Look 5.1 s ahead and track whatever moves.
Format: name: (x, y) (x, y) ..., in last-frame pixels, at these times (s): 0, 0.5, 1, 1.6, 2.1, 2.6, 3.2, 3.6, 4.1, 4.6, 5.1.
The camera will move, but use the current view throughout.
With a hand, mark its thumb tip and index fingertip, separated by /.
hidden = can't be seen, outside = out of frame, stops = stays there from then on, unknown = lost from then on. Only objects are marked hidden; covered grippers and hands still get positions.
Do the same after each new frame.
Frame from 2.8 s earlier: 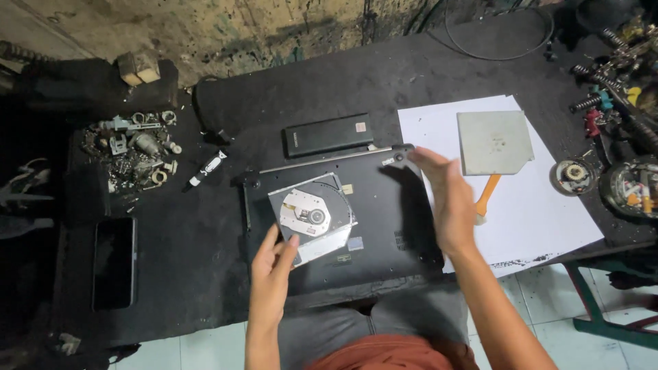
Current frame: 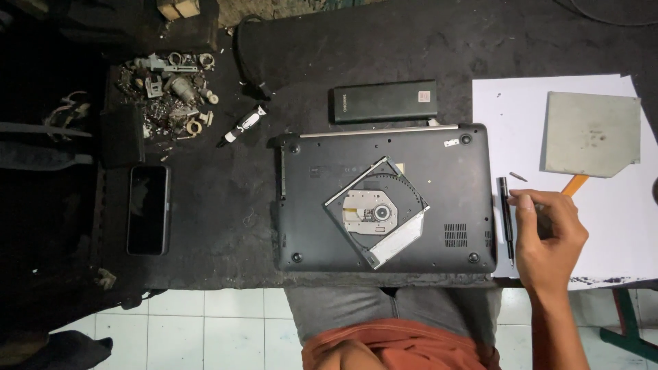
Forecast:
right hand: (526, 198)/(513, 200) (522, 201)/(510, 202) (522, 199)/(510, 200) (520, 199)/(507, 199) (522, 199)/(512, 200) (521, 195)/(512, 183) (423, 186)/(431, 184) (432, 184)/(436, 187) (430, 201)/(424, 183) (462, 197)/(451, 185) (473, 194)/(436, 193)

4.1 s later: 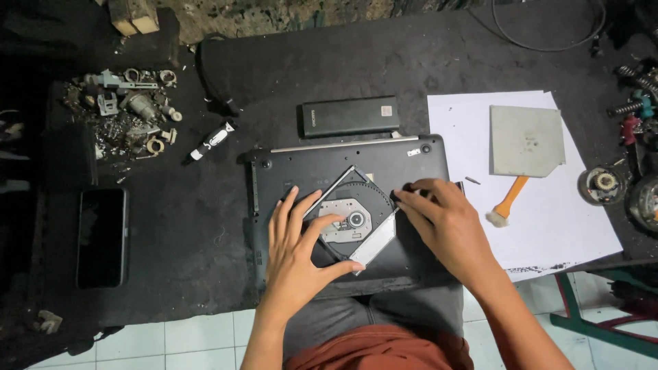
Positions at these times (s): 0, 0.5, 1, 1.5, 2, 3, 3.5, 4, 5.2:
left hand: (362, 264)/(344, 219) (362, 265)/(345, 220) (350, 252)/(335, 217) (374, 261)/(365, 216) (368, 245)/(369, 239) (371, 232)/(384, 232) (370, 234)/(382, 232) (368, 239)/(385, 229) (354, 255)/(343, 230)
right hand: (404, 207)/(397, 190) (432, 201)/(421, 190) (442, 197)/(409, 198) (419, 226)/(369, 223) (406, 251)/(365, 243) (399, 256)/(386, 237) (400, 254)/(382, 237) (404, 244)/(383, 225) (373, 250)/(354, 223)

